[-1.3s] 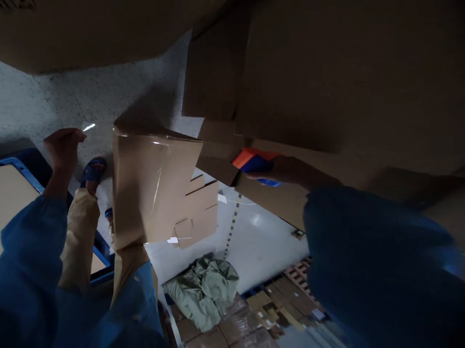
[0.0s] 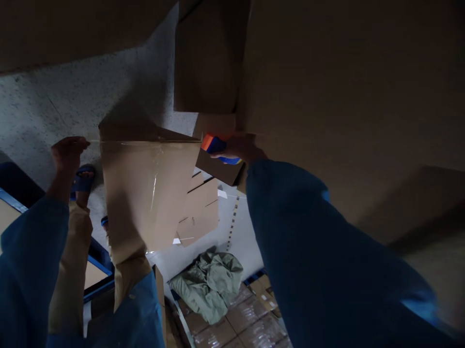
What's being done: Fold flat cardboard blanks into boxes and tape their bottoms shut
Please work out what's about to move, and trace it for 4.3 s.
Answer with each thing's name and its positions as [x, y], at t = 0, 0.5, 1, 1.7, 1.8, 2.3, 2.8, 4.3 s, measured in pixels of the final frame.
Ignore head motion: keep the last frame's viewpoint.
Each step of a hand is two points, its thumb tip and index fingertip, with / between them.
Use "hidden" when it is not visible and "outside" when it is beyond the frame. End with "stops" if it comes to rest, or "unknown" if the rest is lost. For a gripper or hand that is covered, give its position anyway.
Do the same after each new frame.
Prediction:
orange and blue tape dispenser: [220, 149] [187, 177] [157, 203] [153, 197] [153, 197] [153, 197] [153, 197] [164, 200]
taped brown cardboard box: [147, 191] [147, 189] [146, 187] [148, 183] [148, 182] [146, 183] [145, 184] [153, 174]

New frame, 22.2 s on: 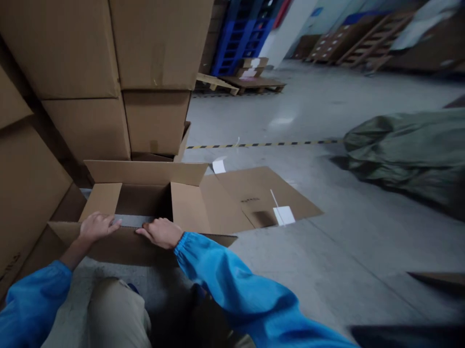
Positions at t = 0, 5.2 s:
brown cardboard box blank: [142, 213] [166, 256]
right hand: [134, 232]/[145, 233] [131, 221]/[137, 228]

